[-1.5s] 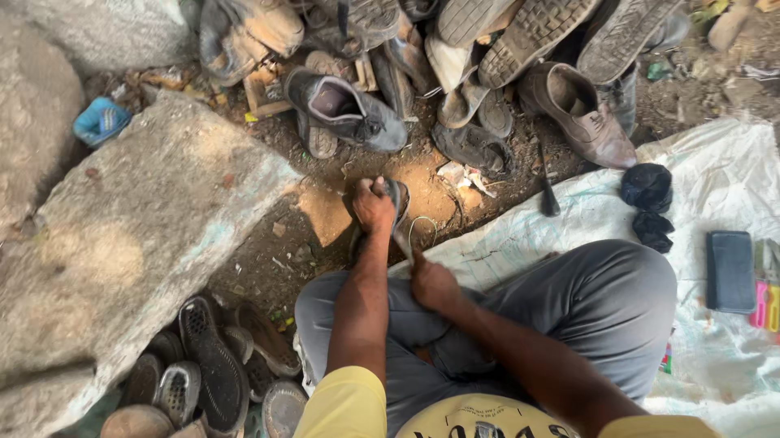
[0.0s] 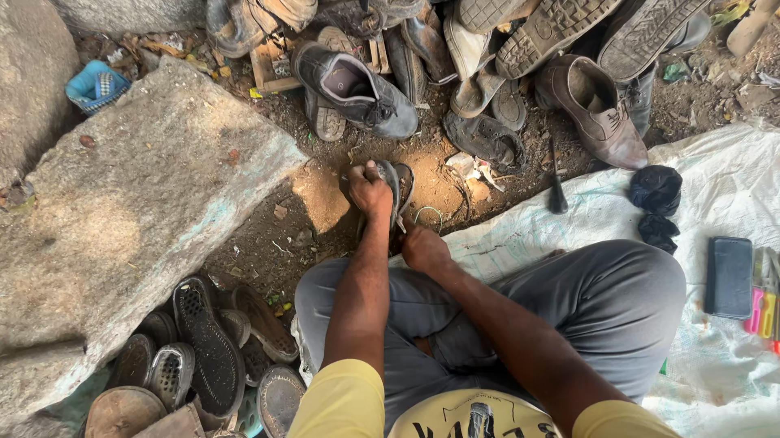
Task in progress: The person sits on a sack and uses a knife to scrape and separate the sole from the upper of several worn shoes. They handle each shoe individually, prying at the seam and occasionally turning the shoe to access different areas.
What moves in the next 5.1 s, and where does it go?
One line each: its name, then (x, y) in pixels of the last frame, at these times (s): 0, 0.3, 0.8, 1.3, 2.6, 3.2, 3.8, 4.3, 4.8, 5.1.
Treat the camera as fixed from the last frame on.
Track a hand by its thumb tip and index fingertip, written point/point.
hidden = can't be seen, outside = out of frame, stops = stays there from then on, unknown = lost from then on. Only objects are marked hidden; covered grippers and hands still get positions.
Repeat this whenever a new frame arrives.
knife: (402, 226) (405, 246) (404, 247) (428, 232) hidden (442, 185) (438, 183) (437, 201) (408, 173) (433, 154)
dark worn shoe sole: (392, 201) (394, 204) (401, 200) (389, 227) (387, 204) (389, 200) (388, 198) (385, 197) (383, 202) (377, 204)
left hand: (369, 163)/(371, 171) (371, 165)/(372, 171) (373, 161)/(371, 168) (333, 168)/(341, 175) (393, 224)/(372, 203) (387, 221)/(382, 216) (406, 214)/(380, 184) (390, 190)/(400, 176) (399, 185)/(401, 172) (360, 172)/(358, 166)
right hand: (402, 240)/(409, 220) (406, 262)/(412, 243) (409, 267)/(414, 255) (444, 250)/(451, 243) (488, 197)/(493, 198) (467, 194)/(473, 192) (468, 198)/(471, 191) (465, 203)/(471, 207) (408, 197)/(408, 188) (427, 181)/(431, 174)

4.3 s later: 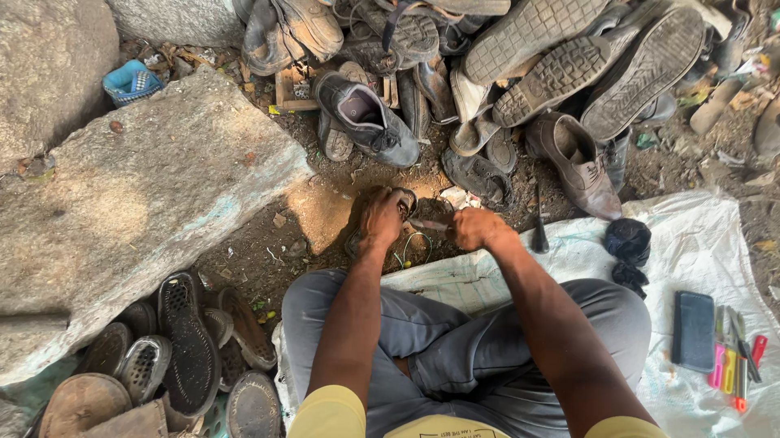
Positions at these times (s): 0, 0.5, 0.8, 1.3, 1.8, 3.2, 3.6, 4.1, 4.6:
knife: (433, 225) (408, 195) (433, 180) (469, 176) (507, 171) (490, 200) (461, 196) (407, 233) (392, 229)
gray lace-up shoe: (368, 119) (368, 119) (368, 119) (368, 119) (368, 119) (377, 123) (397, 192) stops
dark worn shoe sole: (385, 214) (384, 217) (378, 219) (387, 219) (342, 213) hidden hidden hidden hidden
left hand: (390, 209)/(401, 198) (400, 205)/(402, 193) (365, 189)/(363, 184) (389, 236)/(365, 216) (348, 229)/(319, 224) (362, 128)/(356, 110) (379, 217)/(373, 216) (380, 222)/(382, 206) (379, 227)/(385, 220)
right hand: (459, 229)/(464, 233) (406, 217)/(407, 209) (425, 204)/(429, 199) (764, 132)/(763, 130) (507, 199)/(513, 186) (502, 222)/(497, 206) (470, 206)/(468, 195) (422, 246)/(429, 260) (400, 236)/(408, 236)

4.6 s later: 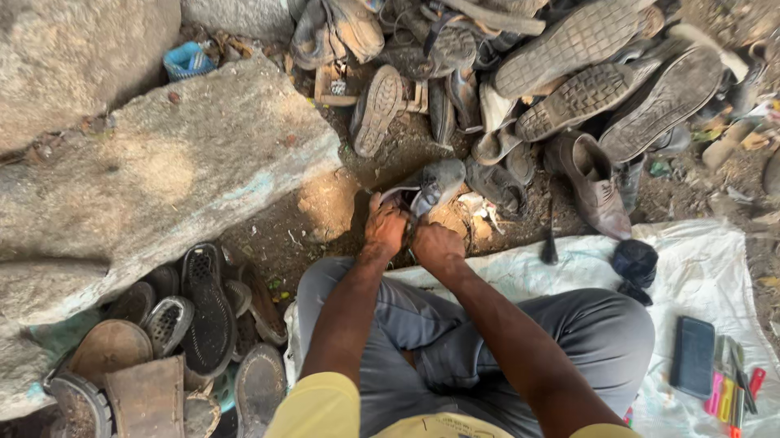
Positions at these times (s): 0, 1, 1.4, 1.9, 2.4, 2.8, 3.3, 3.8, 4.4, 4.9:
knife: (413, 223) (421, 224) (425, 235) (422, 238) (416, 240) (411, 251) (409, 251) (415, 247) (416, 253) (430, 257)
gray lace-up shoe: (420, 192) (424, 190) (425, 192) (424, 191) (424, 190) (423, 186) (419, 177) (424, 178) stops
left hand: (400, 222)/(405, 216) (404, 225)/(404, 219) (406, 227)/(403, 220) (410, 225)/(404, 214) (410, 218)/(405, 215) (414, 212)/(408, 210) (414, 208)/(406, 210) (431, 224)/(421, 219) (439, 220)/(428, 217) (427, 235)/(417, 219)
right hand: (420, 229)/(428, 231) (429, 244)/(432, 222) (431, 259)/(438, 242) (421, 249)/(424, 244) (418, 254)/(418, 262) (408, 254)/(405, 257) (408, 257)/(406, 257) (416, 252)/(413, 252) (412, 252)/(411, 251) (424, 258)/(428, 255)

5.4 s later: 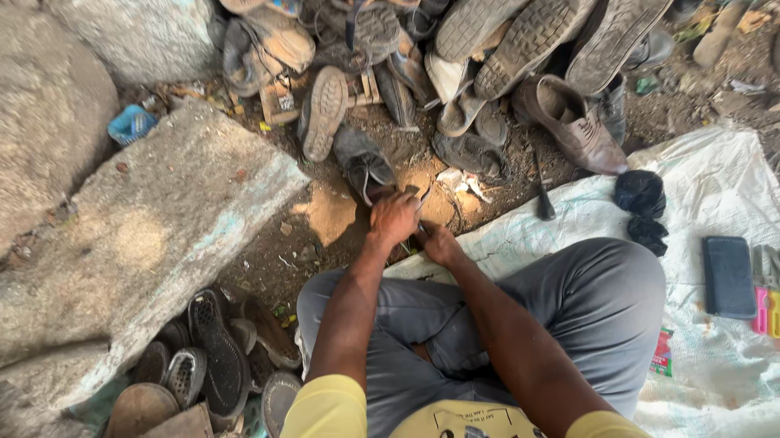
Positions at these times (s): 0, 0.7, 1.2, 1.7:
left hand: (419, 209)/(413, 208) (420, 195)/(413, 186) (421, 192)/(412, 181) (422, 189)/(416, 187)
right hand: (416, 231)/(420, 223) (418, 230)/(426, 226) (418, 245)/(426, 225) (419, 251)/(428, 236)

